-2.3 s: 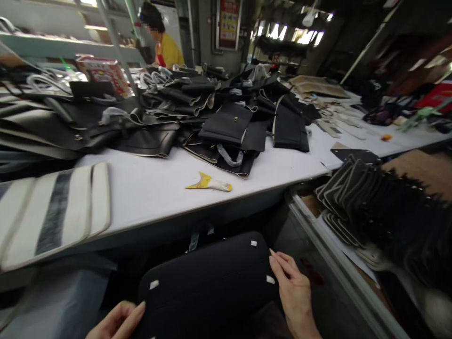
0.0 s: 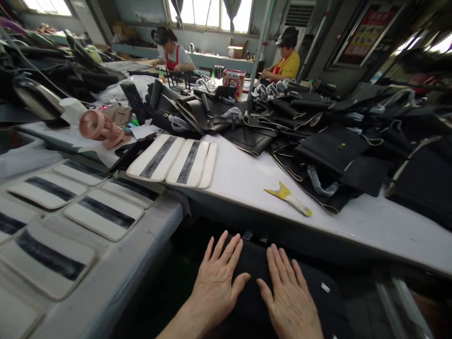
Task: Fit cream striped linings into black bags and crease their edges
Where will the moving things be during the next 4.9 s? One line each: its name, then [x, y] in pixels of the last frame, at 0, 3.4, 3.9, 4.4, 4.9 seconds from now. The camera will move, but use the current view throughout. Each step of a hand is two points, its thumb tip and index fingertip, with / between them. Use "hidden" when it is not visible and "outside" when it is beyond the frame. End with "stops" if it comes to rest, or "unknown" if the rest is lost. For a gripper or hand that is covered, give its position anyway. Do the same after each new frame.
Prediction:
black leather bag: [265, 292] [225, 249] [85, 313] outside outside
right hand: [261, 282]/[267, 251] [257, 218]/[271, 194] [110, 265]/[150, 211] outside/[93, 302] outside/[51, 315]

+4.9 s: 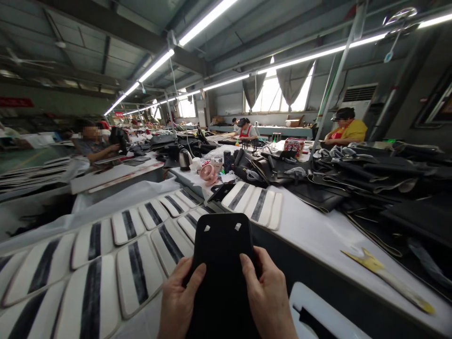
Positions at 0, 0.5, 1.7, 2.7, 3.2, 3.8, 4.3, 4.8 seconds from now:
black leather bag: [222, 278] [247, 306] [265, 313] outside outside outside outside outside
left hand: [205, 265]/[206, 256] [233, 276]/[233, 272] [243, 258]/[255, 266] [288, 305]/[296, 281] [283, 303]/[287, 276] [262, 263]/[275, 259] [261, 285]/[263, 263] [263, 319]/[255, 289]
right hand: [244, 255]/[241, 252] [267, 279]/[267, 295] [278, 279]/[282, 253] outside outside [263, 314]/[261, 321] [274, 283]/[275, 286] [273, 280]/[274, 283]

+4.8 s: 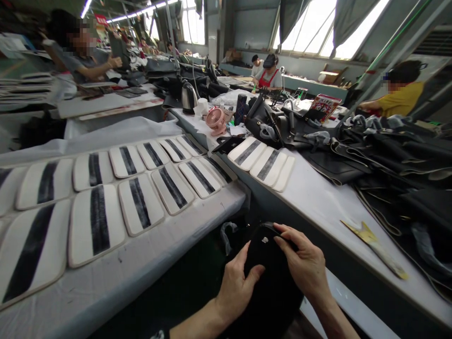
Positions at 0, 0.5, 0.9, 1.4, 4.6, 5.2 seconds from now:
black leather bag: [268, 282] [272, 285] [276, 287] [273, 278] [265, 268] [254, 262]
left hand: [260, 264]/[256, 239] [262, 260]/[262, 241] [262, 250]/[260, 242] [264, 251]/[256, 244] [239, 288]/[242, 256] [239, 247]/[231, 256]
right hand: [278, 237]/[277, 239] [280, 239]/[280, 242] [309, 240]/[311, 237] [305, 272]/[302, 285] [302, 250]/[284, 234] [282, 241]/[277, 245]

